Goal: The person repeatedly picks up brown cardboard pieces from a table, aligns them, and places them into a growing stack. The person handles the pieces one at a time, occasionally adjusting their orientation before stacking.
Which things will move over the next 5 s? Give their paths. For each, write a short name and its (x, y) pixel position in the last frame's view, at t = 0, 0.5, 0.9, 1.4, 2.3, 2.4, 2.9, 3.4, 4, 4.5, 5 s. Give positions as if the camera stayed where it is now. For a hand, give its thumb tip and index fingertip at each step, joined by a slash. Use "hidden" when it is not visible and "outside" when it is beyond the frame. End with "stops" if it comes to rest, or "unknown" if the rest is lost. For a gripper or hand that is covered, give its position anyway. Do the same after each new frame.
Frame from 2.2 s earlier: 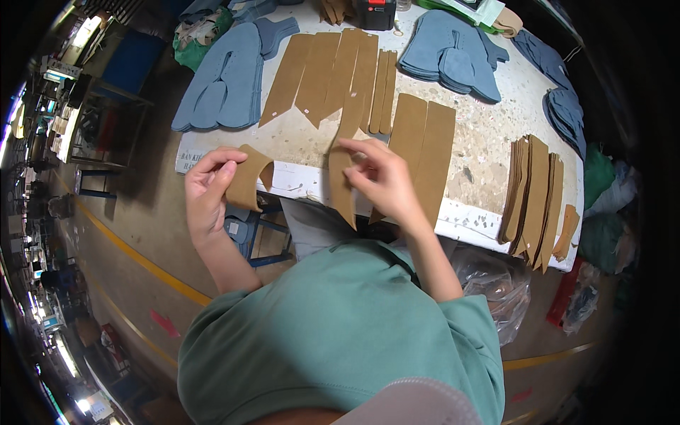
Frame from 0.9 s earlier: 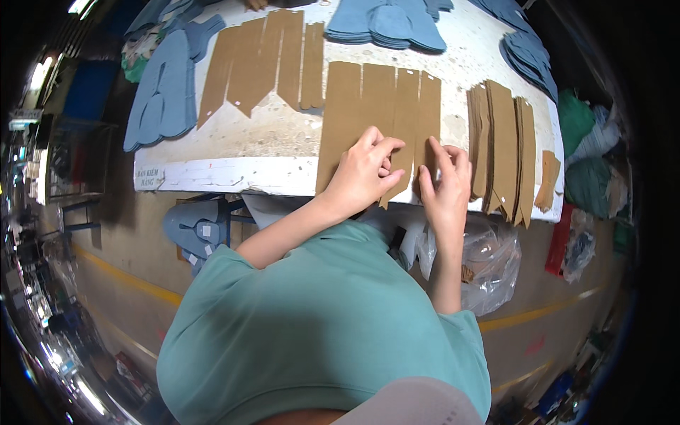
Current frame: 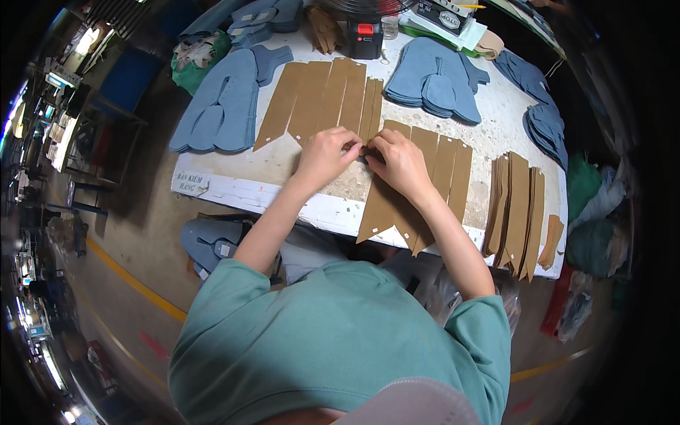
narrow brown strip: (368, 108) (358, 129) (356, 180) (356, 185) (433, 199) (412, 190) (408, 187) (411, 187) (458, 131) (535, 161) (509, 207)
narrow brown strip: (376, 109) (383, 129) (372, 185) (373, 188) (457, 218) (430, 203) (427, 196) (424, 194) (462, 134) (539, 160) (511, 208)
left hand: (357, 147)/(355, 143) (333, 161)/(334, 157) (345, 226)/(345, 220) (363, 144)/(355, 131) (443, 160)/(444, 159) (434, 147)/(433, 146) (420, 140)/(420, 137) (424, 136)/(424, 135) (485, 80)/(486, 109) (512, 172)/(508, 195) (503, 242)/(492, 264)
right hand: (374, 155)/(375, 149) (400, 162)/(403, 157) (378, 228)/(377, 220) (379, 147)/(387, 140) (467, 168)/(464, 156) (439, 153)/(436, 147) (433, 151)/(432, 145) (434, 146)/(435, 137) (499, 95)/(492, 89) (577, 121)/(574, 117) (510, 154)/(509, 148)

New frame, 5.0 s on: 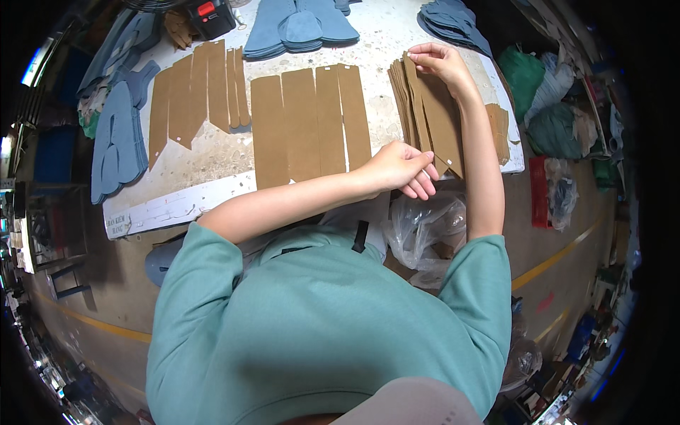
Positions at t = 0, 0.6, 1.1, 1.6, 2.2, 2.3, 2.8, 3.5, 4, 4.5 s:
brown pointed strip: (330, 122) (330, 122) (330, 122) (330, 122) (325, 134) (325, 135) (323, 134) (354, 111) (470, 104) hidden
brown pointed strip: (355, 121) (355, 121) (355, 121) (355, 121) (334, 124) (333, 124) (331, 130) (356, 105) (473, 100) (467, 116)
left hand: (433, 150)/(433, 178) (430, 159)/(426, 191) (309, 166)/(311, 154) (250, 156)/(249, 136) (253, 152)/(253, 136) (252, 152)/(253, 135) (245, 149)/(248, 132) (249, 147)/(251, 133) (249, 147)/(253, 134) (258, 153)/(256, 131)
right hand: (411, 56)/(409, 52) (408, 59)/(408, 56) (381, 136)/(382, 106) (370, 137)/(381, 110) (346, 144)/(349, 116) (345, 146)/(348, 116) (345, 137)/(354, 108) (384, 130)/(368, 109) (481, 116)/(478, 96) (479, 133)/(479, 117)

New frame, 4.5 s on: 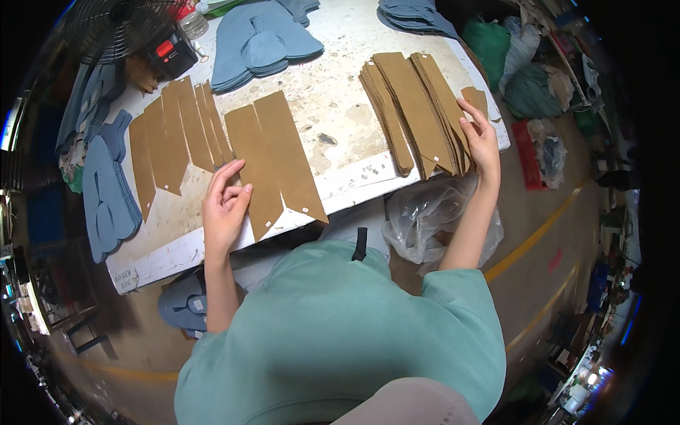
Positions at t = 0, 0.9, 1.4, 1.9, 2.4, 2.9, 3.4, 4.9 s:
wide brown pointed strip: (253, 168) (272, 169) (278, 168) (300, 144) (411, 110) hidden hidden hidden
wide brown pointed strip: (287, 157) (290, 155) (289, 157) (307, 137) (415, 106) stops
brown pointed strip: (193, 125) (193, 125) (193, 125) (193, 125) (193, 125) (193, 125) (197, 142) (307, 153)
brown pointed strip: (174, 134) (174, 134) (174, 134) (174, 134) (174, 134) (174, 134) (174, 134) (251, 145)
left hand: (247, 187)/(241, 164) (285, 176)/(274, 143) (286, 184)/(272, 151) (287, 190)/(286, 165) (285, 193)/(288, 175) (203, 172)/(195, 161) (222, 181)/(216, 172) (276, 195)/(278, 182)
right hand: (460, 120)/(457, 103) (311, 168)/(303, 144) (313, 165)/(312, 130) (329, 145)/(309, 123) (430, 111)/(422, 91) (380, 115)/(371, 96) (280, 160)/(267, 148) (331, 178)/(323, 152)

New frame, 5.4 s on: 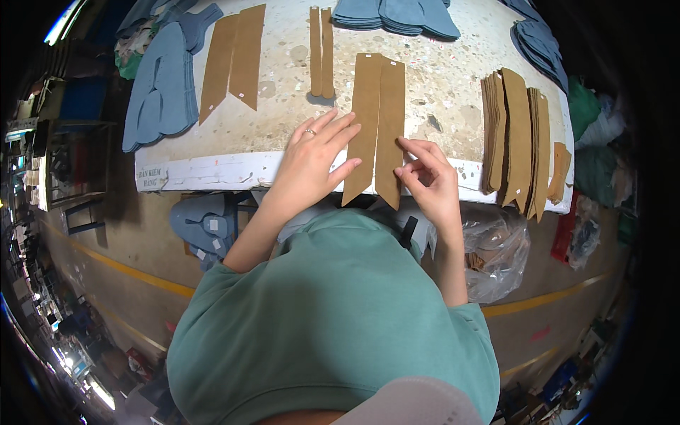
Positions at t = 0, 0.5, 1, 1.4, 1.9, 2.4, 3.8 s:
wide brown pointed strip: (246, 57) (246, 57) (246, 57) (246, 57) (246, 57) (249, 51) (278, 133)
wide brown pointed strip: (218, 66) (218, 66) (218, 66) (218, 66) (218, 66) (218, 66) (204, 128)
left hand: (354, 159)/(356, 126) (383, 168)/(394, 101) (381, 170)/(393, 100) (378, 157)/(383, 94) (218, 87)/(209, 77) (233, 91)/(233, 78) (180, 125)/(193, 102)
right hand: (400, 171)/(400, 140) (404, 170)/(393, 139) (399, 157)/(400, 121) (413, 144)/(404, 114) (423, 120)/(417, 92) (425, 123)/(419, 105) (292, 143)/(276, 120)

